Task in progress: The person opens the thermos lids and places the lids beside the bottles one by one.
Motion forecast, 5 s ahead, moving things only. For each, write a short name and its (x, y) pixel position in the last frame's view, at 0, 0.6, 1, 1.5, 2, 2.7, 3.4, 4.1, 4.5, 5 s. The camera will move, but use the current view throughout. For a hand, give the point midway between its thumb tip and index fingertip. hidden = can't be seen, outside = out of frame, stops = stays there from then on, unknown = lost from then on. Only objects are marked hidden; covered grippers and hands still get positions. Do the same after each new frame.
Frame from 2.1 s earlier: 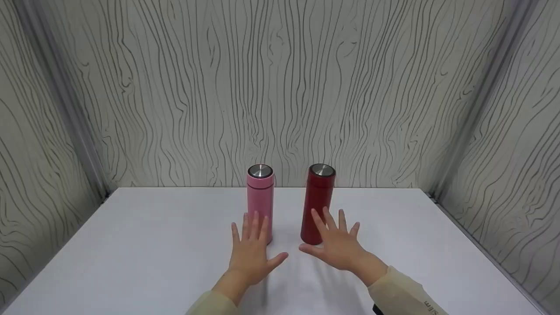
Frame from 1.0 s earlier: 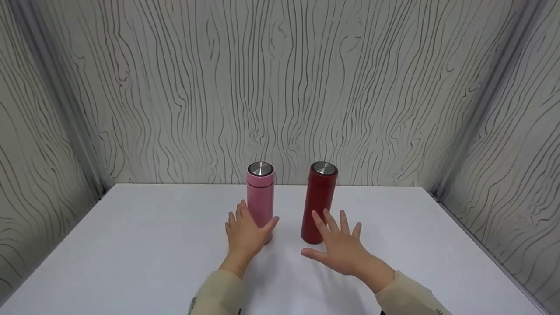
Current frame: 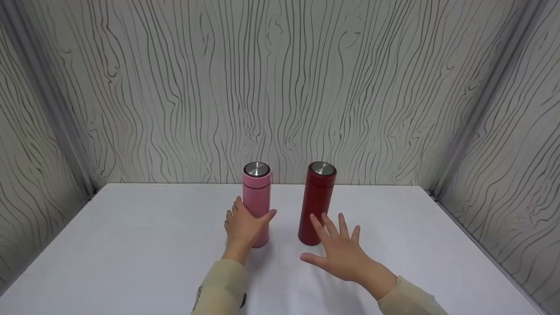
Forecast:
pink thermos bottle: (256, 214) (257, 214) (255, 217) (259, 223) (266, 229) (271, 233) (273, 237) (275, 237) stops
pink thermos lid: (256, 174) (256, 175) (255, 177) (269, 183) (290, 198) (304, 206) (304, 206) (304, 202) stops
left hand: (262, 211) (265, 212) (265, 215) (270, 222) (278, 233) (287, 236) (290, 239) (293, 238) stops
right hand: (312, 242) (312, 242) (313, 240) (312, 236) (319, 212) (310, 205) (307, 207) (305, 202) (304, 199) (302, 197)

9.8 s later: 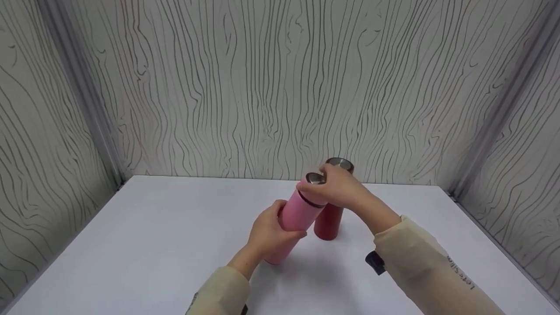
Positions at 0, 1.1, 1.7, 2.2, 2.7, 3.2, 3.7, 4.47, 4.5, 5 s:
pink thermos bottle: (291, 224) (290, 220) (279, 205) (272, 204) stops
pink thermos lid: (313, 187) (323, 171) (338, 167) (340, 173) (343, 181) (326, 201) (300, 223) (278, 247) (278, 248) (274, 254)
left hand: (307, 225) (302, 220) (287, 205) (278, 205) (272, 204) (261, 205) (237, 214) (233, 217) stops
right hand: (316, 187) (328, 172) (345, 171) (345, 179) (344, 187) (331, 206) (304, 228) (282, 253) (281, 254) (280, 262)

